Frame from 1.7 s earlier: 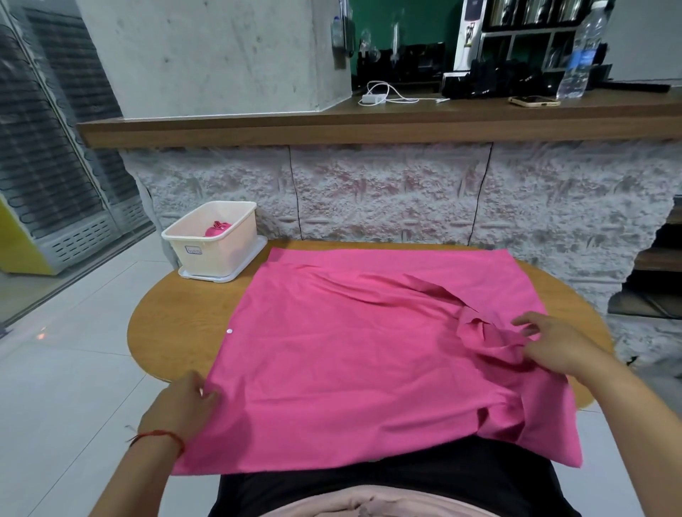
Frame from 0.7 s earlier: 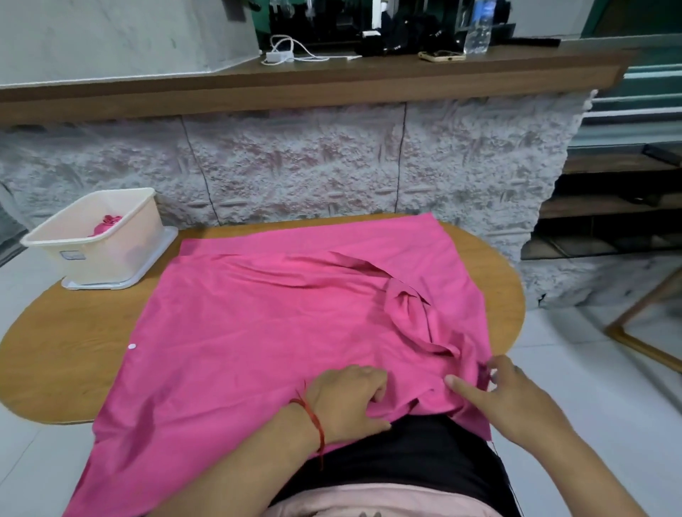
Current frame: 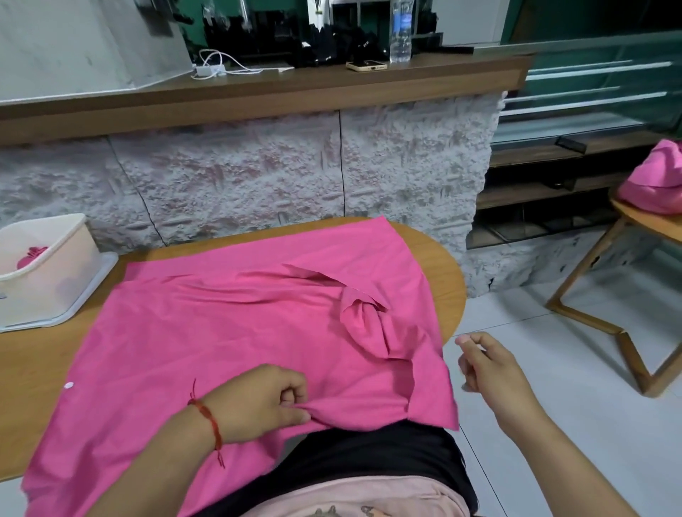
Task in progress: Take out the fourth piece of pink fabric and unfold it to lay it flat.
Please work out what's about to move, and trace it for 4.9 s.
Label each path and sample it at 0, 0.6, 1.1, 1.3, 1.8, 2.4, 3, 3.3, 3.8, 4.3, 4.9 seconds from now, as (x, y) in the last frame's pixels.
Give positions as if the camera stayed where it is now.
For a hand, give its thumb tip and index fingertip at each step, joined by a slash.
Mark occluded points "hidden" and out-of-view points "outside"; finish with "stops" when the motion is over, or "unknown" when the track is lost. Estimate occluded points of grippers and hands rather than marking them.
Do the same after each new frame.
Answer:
large pink fabric sheet: (256, 341) (245, 348) (242, 344) (244, 346) (242, 344) (248, 349) (257, 350) (259, 345) (278, 329) (291, 309) (308, 299)
left hand: (310, 417)/(296, 409) (367, 428)/(361, 405) (351, 369)/(341, 369) (352, 363)/(343, 370) (335, 359)/(333, 363) (370, 443)/(353, 434) (374, 454)/(368, 430) (329, 361)/(323, 370) (307, 279)/(313, 262) (312, 271)/(312, 274) (319, 231)/(311, 237)
right hand: (459, 340)/(457, 354) (424, 416)/(443, 410) (465, 387)/(440, 386) (443, 390)/(438, 378) (443, 396)/(437, 378) (483, 373)/(470, 368) (484, 339)/(481, 335) (396, 324)/(396, 319) (392, 286)/(392, 292) (386, 288)/(384, 286) (377, 224)/(380, 233)

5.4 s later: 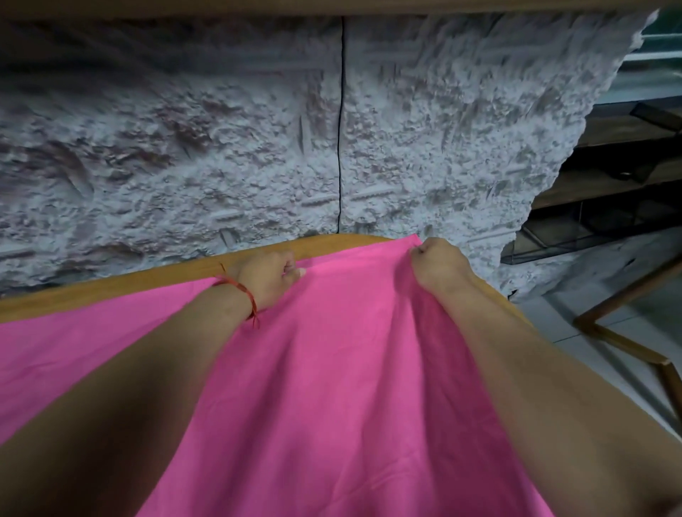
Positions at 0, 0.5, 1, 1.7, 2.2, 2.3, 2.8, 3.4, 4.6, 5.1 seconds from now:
large pink fabric sheet: (293, 394) (298, 385) (287, 382) (259, 394) (227, 423) (221, 430) (209, 453) (206, 440) (184, 464) (159, 464)
left hand: (302, 266)/(284, 276) (310, 259)/(284, 279) (282, 264)/(264, 278) (184, 315)/(157, 294) (120, 376)/(105, 336) (110, 388)/(100, 346) (43, 384)/(53, 378) (23, 393)/(41, 354) outside outside
right hand: (417, 249)/(422, 260) (435, 244)/(432, 243) (413, 232)/(419, 239) (420, 237)/(417, 243) (438, 259)/(427, 247) (440, 266)/(426, 255) (319, 272)/(306, 253) (394, 280)/(397, 257) (125, 339)/(144, 345) (142, 331)/(154, 335)

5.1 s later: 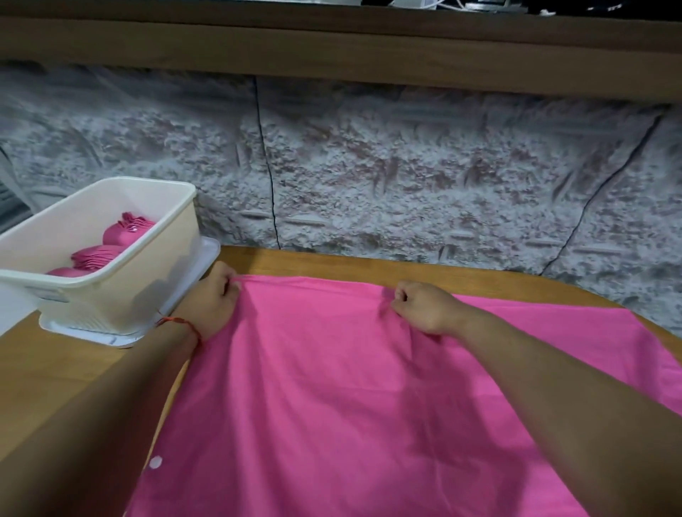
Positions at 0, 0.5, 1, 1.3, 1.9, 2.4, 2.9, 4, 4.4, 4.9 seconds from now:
large pink fabric sheet: (394, 410) (394, 402) (390, 396) (385, 394) (395, 390) (394, 387) (392, 384) (417, 386) (421, 385) (431, 385)
left hand: (236, 282)/(232, 285) (235, 276)/(235, 276) (236, 276)/(239, 272) (227, 276)/(234, 277) (228, 280)/(221, 280) (219, 283)/(215, 273) (218, 283)/(215, 261) (439, 318)/(423, 283) stops
right hand: (392, 304)/(402, 310) (390, 288)/(394, 295) (387, 284)/(398, 290) (410, 287)/(421, 289) (428, 283)/(440, 289) (471, 282)/(470, 283) (471, 271)/(474, 275) (558, 313)/(552, 292) (616, 299)/(617, 300) (603, 295)/(603, 299)

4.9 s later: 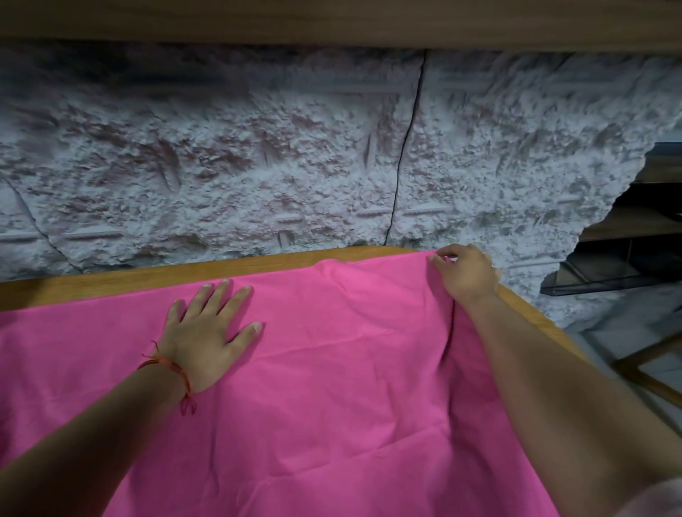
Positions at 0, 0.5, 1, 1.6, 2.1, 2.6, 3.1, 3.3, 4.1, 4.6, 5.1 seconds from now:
large pink fabric sheet: (266, 394) (272, 390) (277, 424) (271, 499) outside outside outside outside outside outside outside
left hand: (258, 323)/(248, 284) (258, 323)/(249, 283) (257, 317)/(250, 282) (412, 444)/(405, 390) (419, 458)/(407, 397) (419, 455)/(405, 393) (421, 459)/(411, 395) (413, 503)/(401, 426) (431, 502)/(422, 424) outside/(443, 454) (371, 426)/(371, 375)
right hand: (432, 255)/(436, 258) (444, 249)/(445, 257) (505, 319)/(491, 317) outside outside outside outside outside outside outside outside/(469, 501)

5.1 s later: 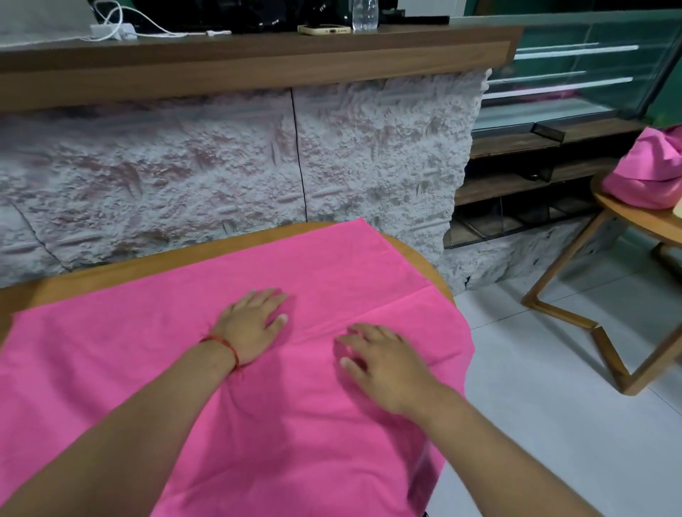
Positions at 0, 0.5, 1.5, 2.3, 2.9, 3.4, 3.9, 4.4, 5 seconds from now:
large pink fabric sheet: (240, 368) (238, 359) (243, 372) (219, 351) (226, 344) (223, 346) (198, 362) (181, 376) (154, 410)
left hand: (285, 316)/(287, 292) (301, 316)/(298, 291) (134, 376)/(123, 347) (41, 353)/(33, 341) (71, 297)/(59, 286) (53, 301)/(49, 288) outside outside outside
right hand: (344, 359)/(340, 338) (347, 317)/(345, 298) (210, 326)/(221, 301) (163, 306)/(190, 274) (169, 306)/(192, 272) (166, 306)/(192, 273) (168, 305)/(190, 278) (43, 437)/(49, 401) outside

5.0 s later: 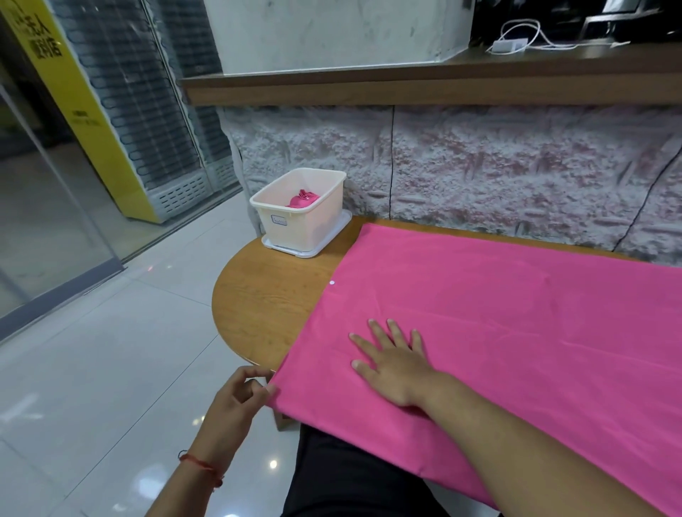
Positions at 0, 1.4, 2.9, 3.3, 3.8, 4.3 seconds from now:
large pink fabric sheet: (485, 341) (537, 368) (570, 389) (539, 345) (511, 313) (506, 316)
left hand: (276, 387)/(274, 378) (379, 390)/(392, 401) (283, 371)/(282, 382) (308, 276)/(313, 287) (353, 236)/(360, 243) (427, 273)/(422, 268)
right hand: (354, 359)/(353, 328) (533, 491)/(481, 433) outside outside outside (604, 294)/(587, 282)

